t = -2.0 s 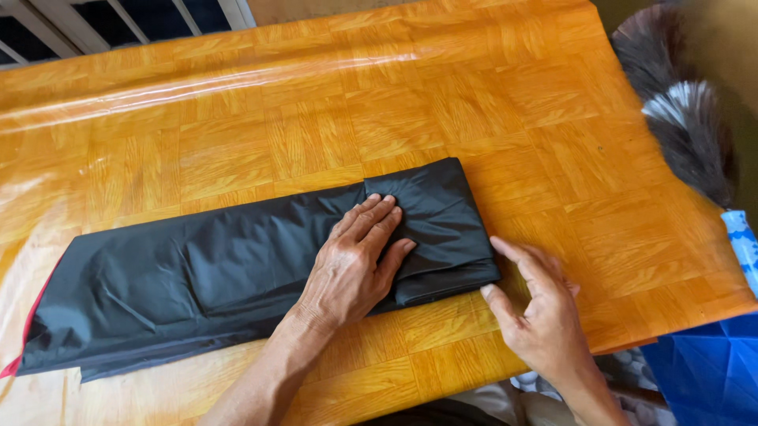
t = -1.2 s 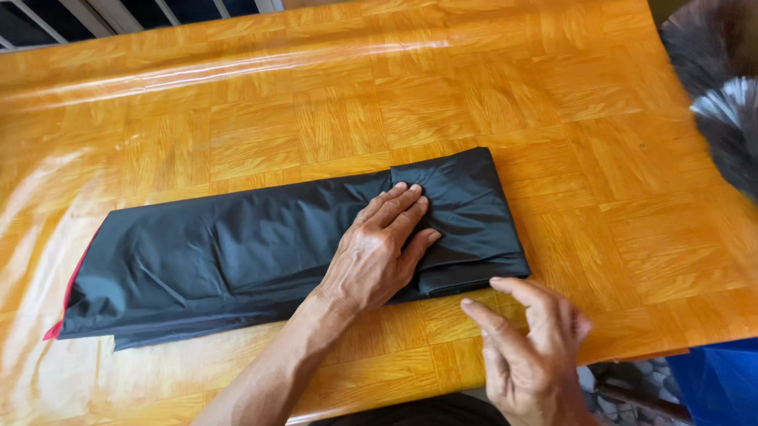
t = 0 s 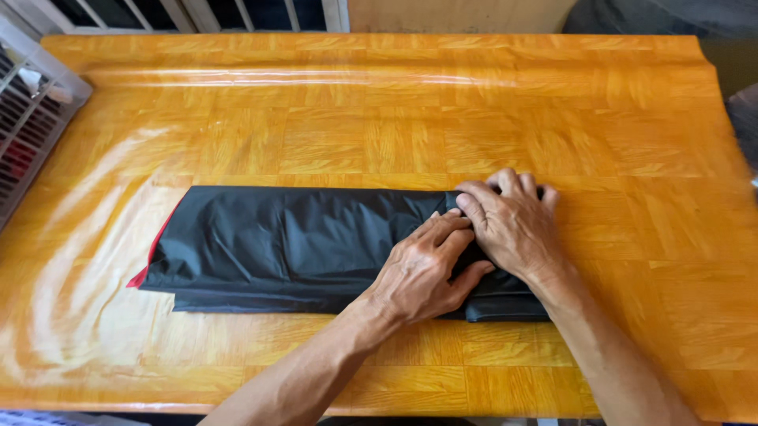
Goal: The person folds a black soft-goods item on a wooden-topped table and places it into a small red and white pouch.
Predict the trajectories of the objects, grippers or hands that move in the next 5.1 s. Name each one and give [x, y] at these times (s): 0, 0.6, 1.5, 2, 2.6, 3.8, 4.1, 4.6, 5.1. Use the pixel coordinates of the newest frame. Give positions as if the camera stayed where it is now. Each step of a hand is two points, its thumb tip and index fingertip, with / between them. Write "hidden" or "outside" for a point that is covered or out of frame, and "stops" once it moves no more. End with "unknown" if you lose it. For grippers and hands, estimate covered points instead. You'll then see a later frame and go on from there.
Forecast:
black fabric item with red trim: [349, 251] [358, 254] [368, 247] [365, 243] [361, 225] [370, 233] stops
left hand: [493, 264]/[476, 234] [327, 340]/[323, 353] [331, 261]/[313, 232] [309, 245]/[285, 231] [327, 214]/[295, 212] [322, 214]/[312, 235] [322, 221]/[302, 218] [318, 221]/[313, 232] [321, 220]/[312, 222]
right hand: [460, 198]/[460, 190] [454, 198]/[477, 198] [466, 192]/[485, 195] [467, 190]/[485, 195] [472, 186]/[488, 194] [466, 190]/[485, 194] [459, 197]/[474, 189] [389, 198]/[364, 180] [386, 208]/[340, 185]

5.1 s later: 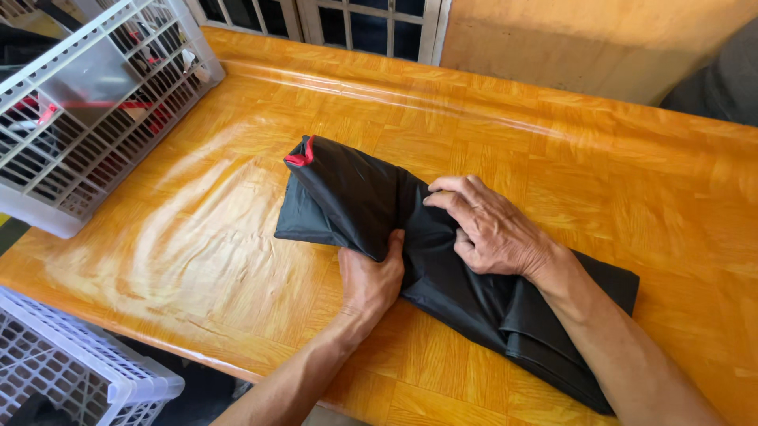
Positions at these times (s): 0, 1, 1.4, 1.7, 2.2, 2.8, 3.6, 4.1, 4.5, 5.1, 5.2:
black fabric item with red trim: [438, 254] [509, 282] [526, 289] [522, 288] [530, 292] [523, 290] [520, 293] [512, 288] stops
left hand: [398, 233]/[387, 232] [427, 268]/[449, 252] [466, 331]/[474, 267] [552, 275]/[544, 241] [547, 330]/[572, 292] [525, 275]/[547, 239] [534, 300]/[549, 245] [525, 329]/[547, 252] [544, 306]/[567, 247] [544, 314]/[564, 257] [540, 313]/[560, 255]
right hand: [463, 237]/[427, 205] [531, 170]/[476, 183] [516, 205]/[482, 203] [556, 138]/[486, 154] [748, 78]/[651, 94] [566, 259]/[579, 249] [645, 257]/[633, 258] [562, 247]/[567, 232] [551, 249]/[566, 224] [533, 299]/[560, 257] [533, 293]/[557, 254]

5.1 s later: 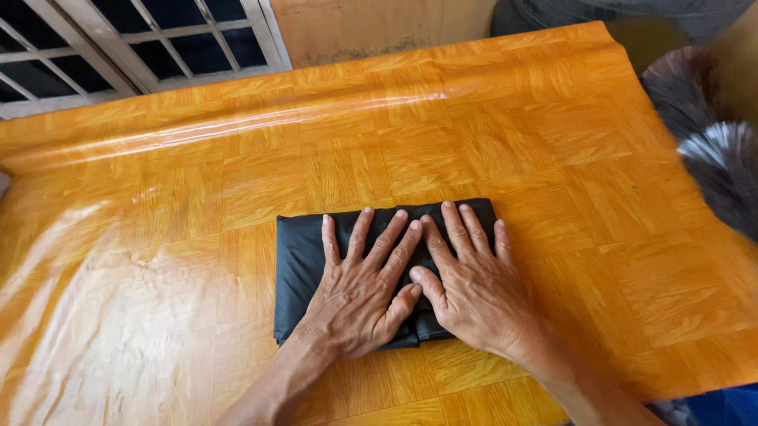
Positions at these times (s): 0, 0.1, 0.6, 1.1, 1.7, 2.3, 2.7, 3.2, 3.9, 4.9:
left hand: [420, 290]/[419, 226] [419, 289]/[416, 226] [417, 275]/[411, 221] [412, 335]/[411, 222] [416, 331]/[409, 220] [416, 272]/[411, 217] [418, 281]/[407, 223] [390, 272]/[364, 189] [295, 212]/[303, 205] [303, 198]/[301, 212]
right hand: [416, 274]/[424, 223] [413, 268]/[422, 220] [405, 312]/[421, 224] [412, 306]/[421, 226] [401, 297]/[419, 227] [390, 306]/[412, 228] [406, 226]/[399, 199] [381, 249]/[375, 199] [359, 256]/[378, 198] [358, 249]/[377, 196]

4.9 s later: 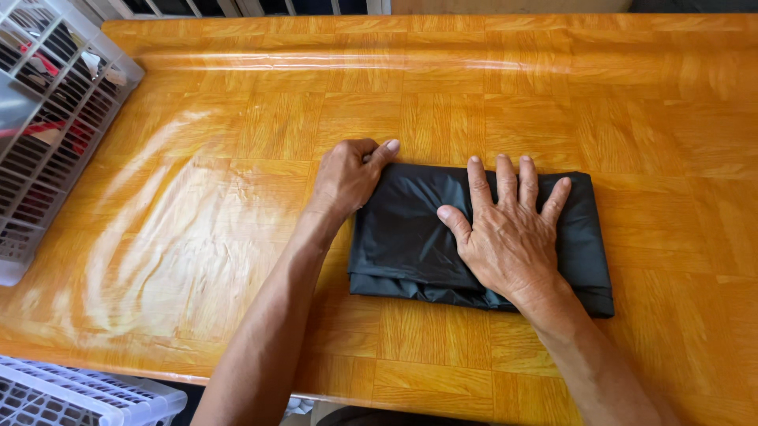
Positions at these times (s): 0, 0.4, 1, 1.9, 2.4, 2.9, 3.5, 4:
left hand: [398, 146]/[389, 161] [398, 144]/[379, 166] [449, 213]/[432, 152] [485, 263]/[495, 204] [485, 330]/[491, 187] [493, 261]/[486, 191] [481, 247]/[494, 196] [467, 241]/[482, 193]
right hand: [442, 209]/[474, 161] [444, 209]/[455, 168] [448, 211]/[457, 168] [517, 173]/[508, 148] [500, 189]/[497, 151] [498, 207]/[534, 166] [557, 200]/[601, 165] [630, 174]/[531, 177]

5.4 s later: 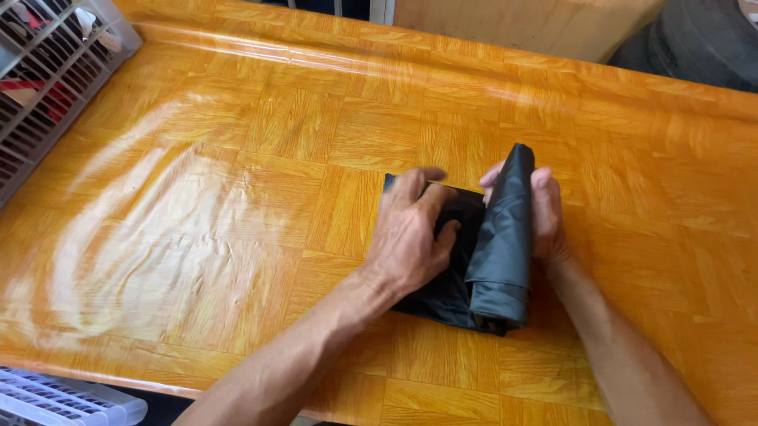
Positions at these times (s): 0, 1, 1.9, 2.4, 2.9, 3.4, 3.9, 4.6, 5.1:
black fabric item with red trim: [471, 251] [459, 247] [485, 219] [506, 232] [508, 231] [509, 254] [508, 260] [503, 251] [513, 254]
left hand: [451, 228]/[453, 201] [446, 205]/[402, 169] [472, 251]/[442, 164] [486, 271]/[445, 218] [485, 267]/[448, 212] [479, 270]/[450, 228] [484, 256]/[450, 222] [478, 260]/[440, 224] [475, 255]/[441, 191]
right hand: [551, 174]/[482, 184] [417, 171]/[453, 176] [484, 240]/[518, 195] [505, 276]/[598, 223] [503, 277]/[574, 196] [443, 280]/[469, 234] [407, 227]/[456, 210] [450, 237]/[459, 224] [418, 230]/[475, 212]

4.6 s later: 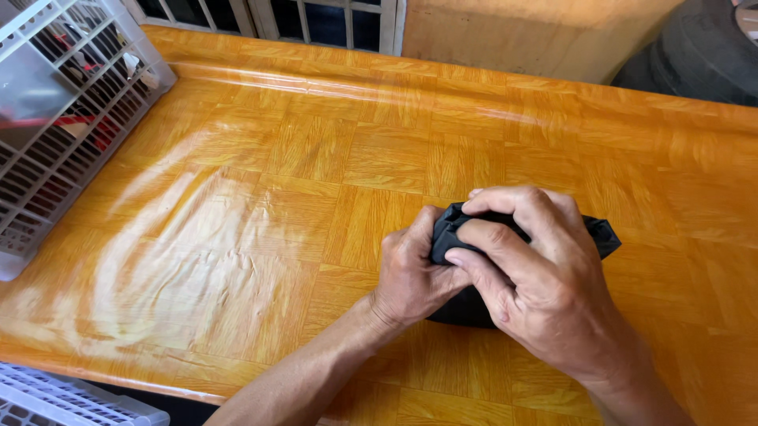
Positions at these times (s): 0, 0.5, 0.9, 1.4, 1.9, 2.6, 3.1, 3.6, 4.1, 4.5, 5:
black fabric item with red trim: [503, 260] [514, 263] [521, 255] [516, 253] [482, 229] [450, 182] [420, 184] [411, 183] [393, 181] [401, 181] [426, 190]
left hand: [482, 269]/[447, 237] [481, 266]/[447, 207] [498, 287]/[450, 213] [470, 247]/[460, 184] [414, 182]/[421, 150] [368, 171]/[360, 142] [359, 190]/[364, 174] [352, 195]/[366, 185] [370, 204]/[370, 209] [351, 193]/[371, 184] [358, 174]/[364, 159]
right hand: [454, 247]/[461, 235] [424, 241]/[476, 225] [542, 280]/[600, 226] [562, 199]/[561, 198] [479, 203]/[477, 209] [466, 224]/[460, 210] [406, 288]/[481, 210] [398, 269]/[430, 268] [403, 288]/[440, 257] [404, 297]/[470, 244] [530, 229]/[549, 174]

